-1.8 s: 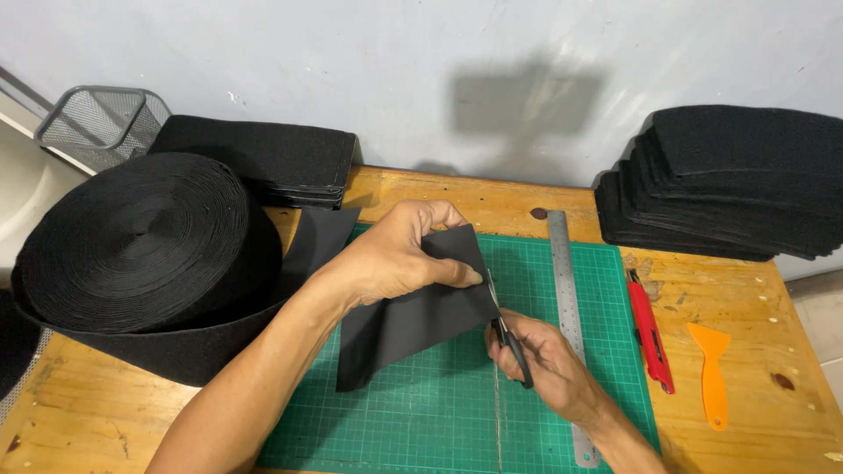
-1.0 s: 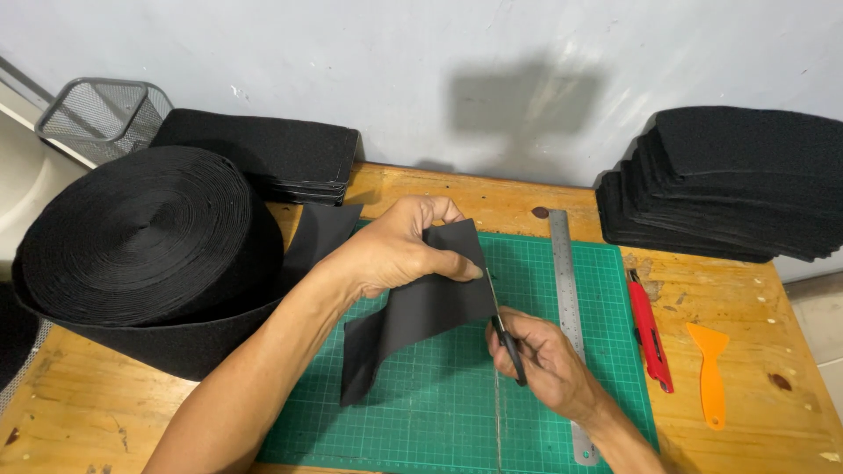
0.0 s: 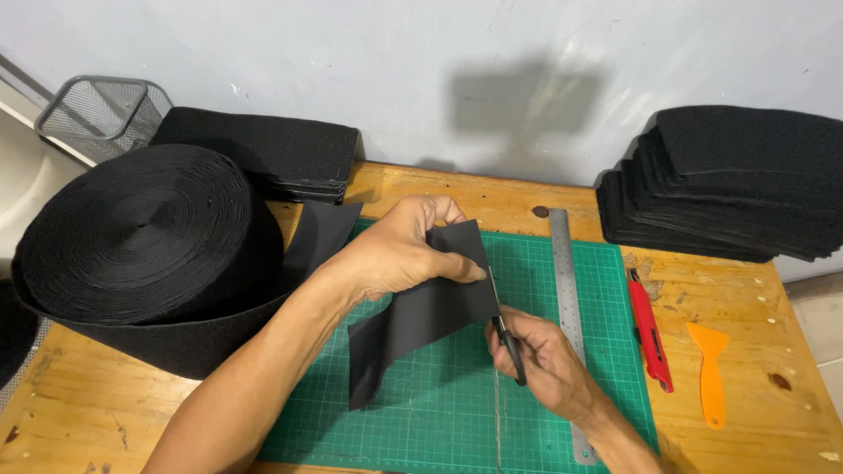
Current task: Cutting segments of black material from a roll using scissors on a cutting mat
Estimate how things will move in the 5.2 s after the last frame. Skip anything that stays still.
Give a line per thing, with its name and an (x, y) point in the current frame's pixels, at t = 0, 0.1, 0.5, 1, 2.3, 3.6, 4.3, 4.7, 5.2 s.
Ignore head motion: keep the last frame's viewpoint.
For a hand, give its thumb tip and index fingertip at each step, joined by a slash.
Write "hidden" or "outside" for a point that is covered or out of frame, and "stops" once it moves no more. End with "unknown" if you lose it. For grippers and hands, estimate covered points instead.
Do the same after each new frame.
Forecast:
left hand: (479, 276)/(464, 250) (479, 278)/(466, 252) (478, 273)/(463, 249) (477, 273)/(463, 248) (481, 275)/(462, 251) (481, 269)/(465, 247) (487, 274)/(468, 249) (487, 278)/(472, 253) (487, 250)/(472, 256)
right hand: (490, 347)/(503, 364) (489, 342)/(505, 366) (503, 347)/(500, 367) (498, 351)/(497, 365) (491, 344)/(499, 364) (498, 336)/(500, 365) (490, 339)/(508, 365) (490, 337)/(511, 361) (504, 331)/(505, 359)

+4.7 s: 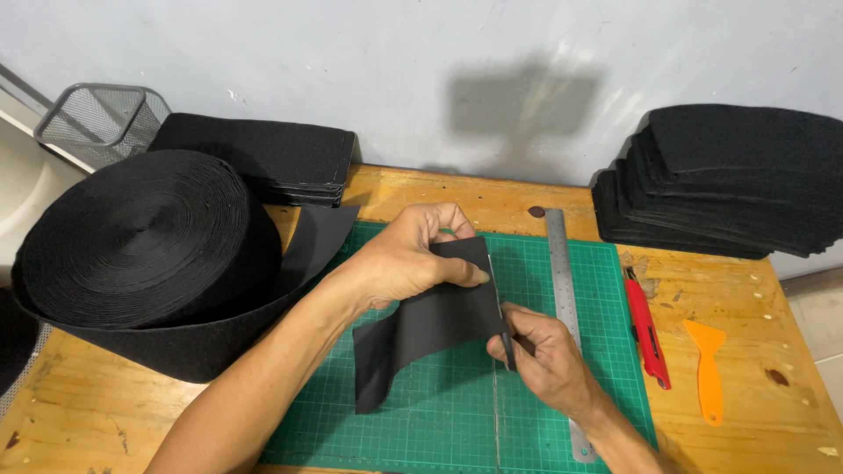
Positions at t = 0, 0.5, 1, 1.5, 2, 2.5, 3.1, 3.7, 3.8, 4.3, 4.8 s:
black-handled scissors: (502, 317) (506, 320) (506, 318) (506, 317) (506, 316) (508, 314) (506, 315) (506, 317) (506, 315) (522, 302) (518, 308)
left hand: (483, 278)/(467, 253) (482, 250)/(467, 256) (487, 264)/(452, 268) (484, 252)/(438, 260) (488, 259)/(456, 274) (489, 255)/(443, 270) (486, 259)/(480, 283) (487, 261)/(477, 286) (485, 261)/(480, 284) (475, 235)/(450, 260) (479, 237)/(449, 259)
right hand: (487, 337)/(507, 360) (500, 330)/(501, 358) (492, 337)/(505, 358) (493, 337)/(503, 359) (496, 330)/(506, 361) (500, 326)/(513, 357) (496, 328)/(510, 358) (495, 329)/(503, 357) (497, 325)/(511, 356) (512, 316)/(514, 345) (512, 324)/(520, 352)

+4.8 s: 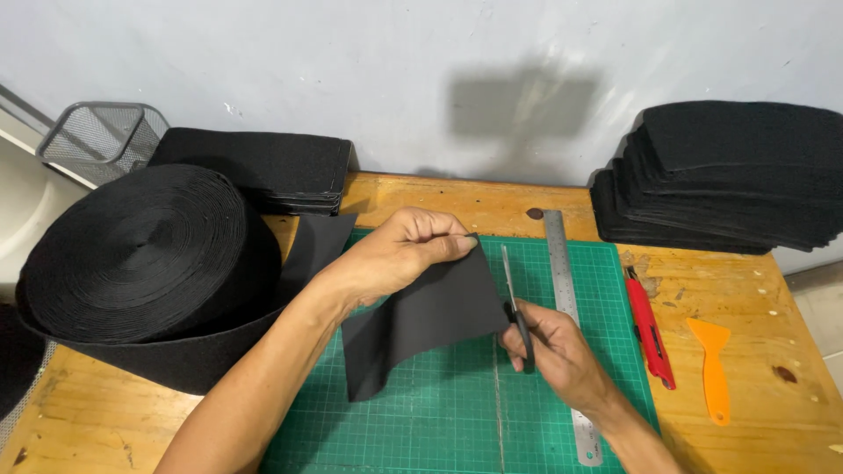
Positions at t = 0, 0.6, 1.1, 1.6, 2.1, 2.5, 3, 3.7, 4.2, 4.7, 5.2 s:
black fabric piece: (424, 313) (425, 325) (425, 329) (425, 332) (421, 334) (396, 289) (398, 286) (397, 286) (398, 290) (402, 301) (406, 309)
black-handled scissors: (516, 311) (504, 314) (505, 316) (504, 318) (527, 300) (503, 316) (496, 324) stops
left hand: (474, 240)/(444, 264) (481, 254)/(451, 274) (484, 262)/(459, 283) (485, 264)/(463, 286) (484, 303)/(472, 284) (443, 247)/(432, 229) (442, 244)/(431, 229) (441, 243)/(428, 229) (444, 249)/(435, 232) (454, 261)/(445, 248) (461, 265)/(452, 262)
right hand: (511, 327)/(520, 354) (496, 331)/(508, 361) (498, 334)/(507, 360) (499, 328)/(505, 358) (500, 323)/(502, 322) (502, 342)/(512, 363) (493, 345)/(500, 368) (496, 345)/(506, 371) (495, 345)/(494, 363) (493, 345)/(498, 368) (495, 344)/(506, 369)

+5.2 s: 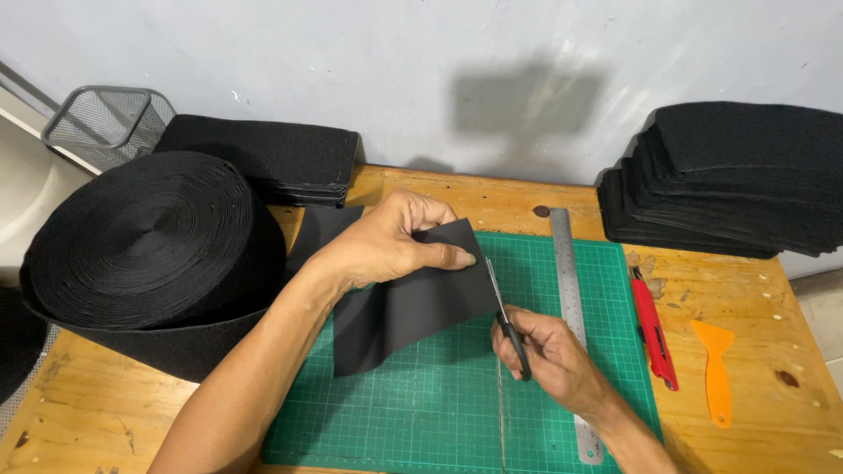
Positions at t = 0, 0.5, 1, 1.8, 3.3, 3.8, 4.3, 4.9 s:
black fabric piece: (412, 303) (417, 312) (422, 317) (416, 356) (449, 344) stops
black-handled scissors: (504, 317) (503, 320) (508, 320) (538, 290) (511, 290) (517, 286) stops
left hand: (469, 261)/(459, 257) (477, 270)/(455, 267) (482, 264)/(460, 273) (467, 336)/(451, 328) (511, 270)/(479, 246) (492, 241)/(483, 224) (485, 265)/(481, 226) (493, 260)/(500, 238)
right hand: (500, 341)/(511, 366) (496, 339)/(501, 363) (500, 338)/(509, 365) (520, 317)/(525, 315) (512, 321)/(546, 297) (518, 320)/(556, 295) (517, 319)/(558, 292) (524, 318)/(559, 288)

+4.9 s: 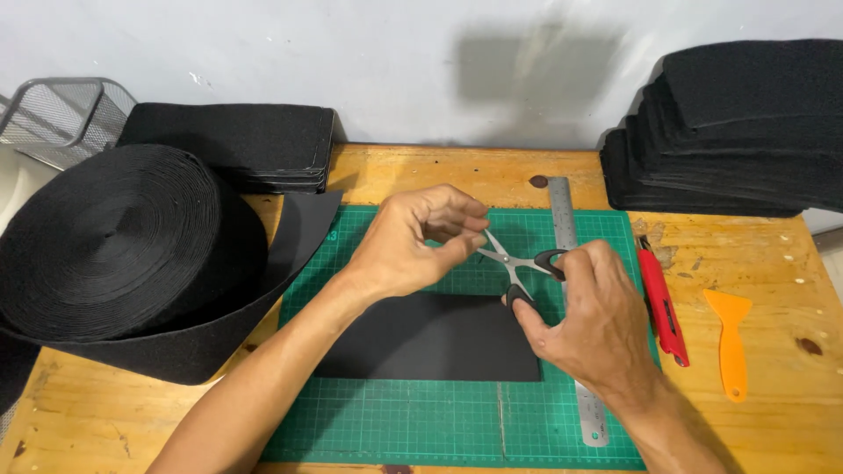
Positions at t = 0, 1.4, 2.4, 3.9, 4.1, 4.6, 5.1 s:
black fabric piece: (428, 337) (428, 337) (428, 337) (428, 337) (431, 336) (416, 338) (346, 266)
black-handled scissors: (512, 265) (507, 274) (561, 250) (596, 238) (619, 218) (632, 209) (644, 206)
left hand: (478, 242)/(485, 217) (478, 248)/(482, 225) (499, 255)/(483, 239) (513, 337)/(502, 280) (484, 372)/(499, 300) (469, 296)/(458, 285) (381, 221)/(358, 215)
right hand: (518, 300)/(554, 267) (510, 311)/(551, 273) (542, 280)/(573, 258) (570, 275)/(595, 238) (586, 247)/(613, 238) (596, 237)/(634, 223) (606, 232)/(643, 217)

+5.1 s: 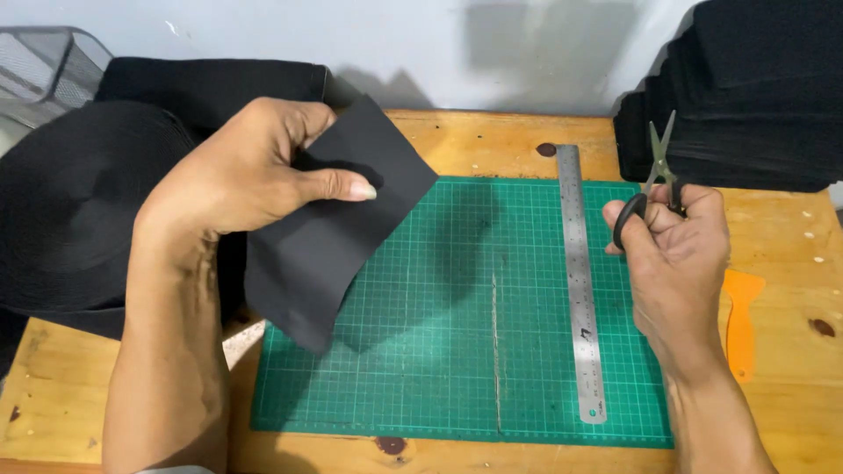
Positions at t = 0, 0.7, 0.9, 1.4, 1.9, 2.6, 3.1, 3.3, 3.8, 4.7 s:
black fabric piece: (329, 234) (429, 305) (435, 300) (415, 308) (437, 294) (438, 289) (434, 297) stops
black-handled scissors: (660, 175) (541, 230) (560, 220) (555, 221) (546, 234) (524, 256) stops
left hand: (371, 187)/(346, 180) (488, 262)/(443, 252) (461, 261)/(456, 258) (496, 264)/(485, 243) (499, 206)/(496, 203) (491, 188)/(482, 182) (497, 194)/(489, 197) (496, 195)/(491, 199) (495, 196)/(489, 198) (497, 196)/(484, 195)
right hand: (616, 203)/(657, 187) (521, 264)/(547, 229) (534, 249)/(558, 224) (525, 254)/(552, 226) (524, 257)/(519, 244) (518, 275)/(520, 300) (517, 277)/(518, 302) (515, 277)/(516, 301) (514, 275)/(513, 301) (512, 269)/(513, 303)

